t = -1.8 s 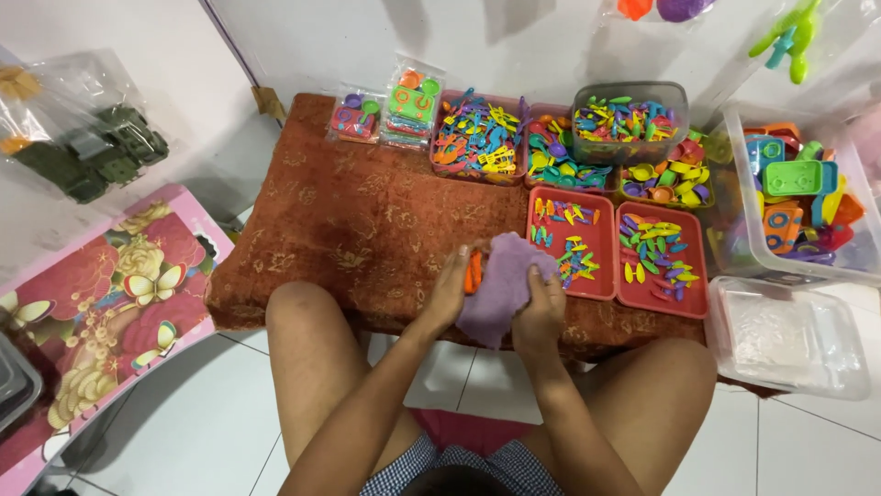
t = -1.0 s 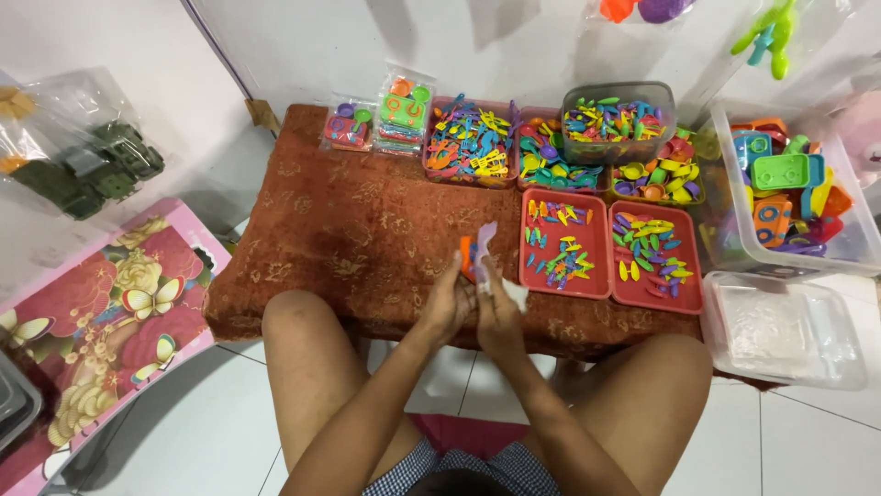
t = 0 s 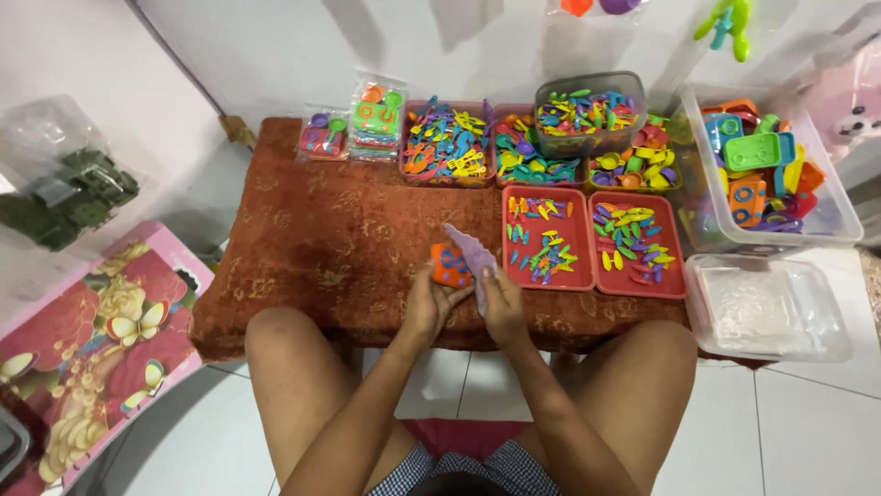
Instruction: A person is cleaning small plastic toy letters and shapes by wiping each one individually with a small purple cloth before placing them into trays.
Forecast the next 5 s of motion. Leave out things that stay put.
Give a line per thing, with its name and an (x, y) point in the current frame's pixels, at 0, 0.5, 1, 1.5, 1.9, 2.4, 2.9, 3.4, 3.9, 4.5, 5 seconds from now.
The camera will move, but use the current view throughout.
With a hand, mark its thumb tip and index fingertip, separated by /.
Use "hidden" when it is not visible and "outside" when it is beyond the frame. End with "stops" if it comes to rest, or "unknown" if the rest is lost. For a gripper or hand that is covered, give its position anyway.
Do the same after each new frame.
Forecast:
small purple cloth: (474, 258) (528, 255) (482, 300) (458, 253) (467, 238) (466, 231) (462, 226) (458, 219) (464, 222) (451, 217) (456, 220)
orange toy stove with blue burners: (450, 266) (442, 259) (418, 248) stops
small purple toy pan: hidden hidden hidden hidden (620, 185) (524, 188) (448, 208) (452, 209) (455, 209) (442, 200) (444, 207)
left hand: (428, 257)/(451, 250) (424, 255)/(413, 233) (445, 255)/(488, 262) (441, 233)/(463, 253) (462, 202)/(472, 219) (450, 189)/(465, 208) (451, 202)/(449, 207) (452, 209)/(455, 222) (451, 206)/(449, 203) (437, 199)/(434, 197) (441, 202)/(440, 203)
right hand: (485, 272)/(471, 274) (558, 237)/(548, 245) (566, 216)/(575, 195) (633, 179)/(642, 177) (615, 188)/(617, 185) (538, 190)/(537, 181) (482, 255)/(476, 233) (482, 232)/(476, 226) (514, 206)/(499, 213) (496, 220)/(492, 222) (498, 206)/(481, 212)

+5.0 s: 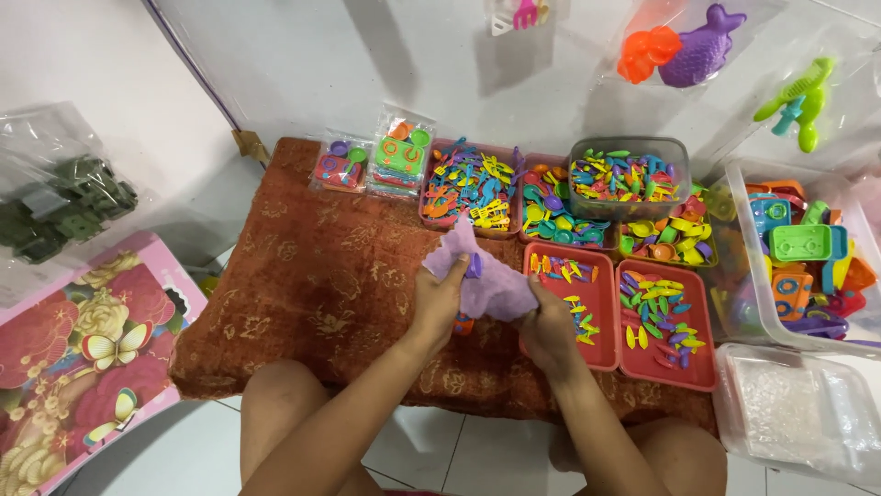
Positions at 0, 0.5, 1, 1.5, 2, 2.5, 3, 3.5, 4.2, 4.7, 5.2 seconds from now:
small purple cloth: (485, 278) (483, 280) (500, 285) (498, 292) (507, 295) (514, 299) (515, 299) (511, 300) (511, 290) (523, 277) (518, 274)
small purple toy pan: (474, 265) hidden hidden hidden hidden hidden hidden hidden (500, 286) (496, 292) (511, 281)
left hand: (472, 260)/(470, 259) (490, 283)/(488, 275) (500, 284)/(498, 269) (495, 277)/(497, 273) (514, 295)/(506, 270) (522, 308)/(510, 273) (519, 287)/(511, 279) (522, 301)/(511, 274) (498, 278)/(503, 270) (507, 287)/(510, 258) (510, 295)/(512, 263)
right hand: (532, 269)/(512, 270) (487, 300)/(494, 290) (500, 294)/(501, 302) (508, 291)/(492, 304) (521, 286)/(509, 295) (525, 285)/(515, 294) (523, 290)/(515, 304) (514, 291)/(513, 305) (525, 284)/(512, 302) (521, 288)/(516, 276) (524, 293)/(517, 281)

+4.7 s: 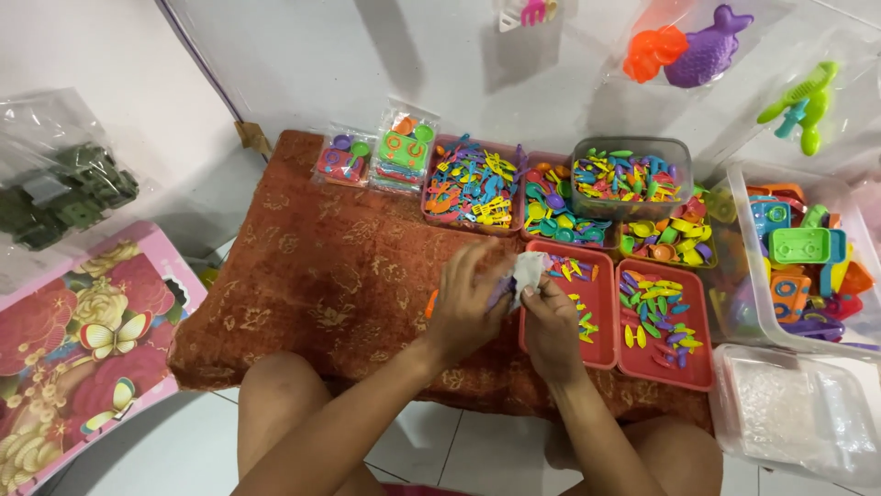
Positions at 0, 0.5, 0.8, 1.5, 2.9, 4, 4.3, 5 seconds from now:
small purple cloth: (527, 274) (522, 271) (517, 277) (520, 280) (514, 305) (517, 302) (505, 286) (510, 300)
small purple toy pan: (501, 288) (515, 278) (503, 287) (508, 283) (496, 295) (506, 274) (488, 285) (499, 268)
left hand: (512, 283)/(515, 254) (514, 292)/(517, 260) (508, 295)/(513, 267) (497, 299)/(505, 273) (496, 277)/(499, 274) (505, 290)/(514, 253) (485, 263)/(488, 292) (507, 284)/(499, 255)
right hand: (525, 285)/(520, 273) (528, 290)/(520, 278) (532, 284)/(519, 288) (487, 301)/(500, 285) (522, 276)/(508, 263) (535, 281)/(520, 281) (495, 301)/(500, 285) (538, 271)/(508, 258)

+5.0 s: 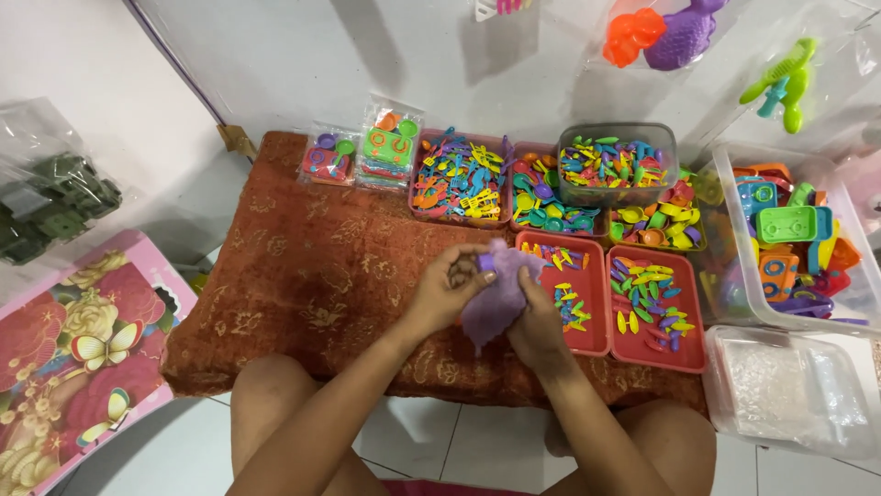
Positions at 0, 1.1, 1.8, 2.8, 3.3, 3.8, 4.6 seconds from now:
small purple cloth: (498, 293) (489, 271) (447, 256) (471, 271) (467, 269) (467, 261) (480, 273)
small purple toy pan: (486, 262) hidden (474, 280) hidden hidden hidden hidden
small teal toy pan: hidden hidden hidden (499, 269) (500, 268) (491, 255) (467, 270)
left hand: (495, 278)/(486, 249) (431, 224)/(480, 243) (454, 246)/(452, 258) (493, 265)/(483, 260) (470, 246)/(471, 265) (477, 252)/(466, 242) (479, 273)/(482, 262)
right hand: (524, 263)/(495, 252) (539, 246)/(532, 244) (547, 215)/(547, 213) (510, 267)/(513, 264) (513, 266)/(515, 266) (495, 285)/(485, 269) (498, 267)/(503, 261)

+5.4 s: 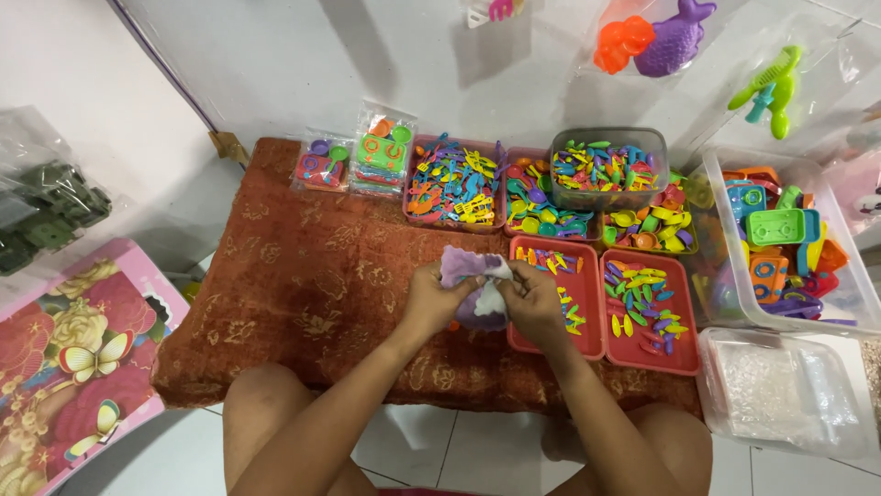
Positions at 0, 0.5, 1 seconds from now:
left hand: (479, 281)/(471, 283) (465, 267)/(474, 270) (480, 287)/(480, 269)

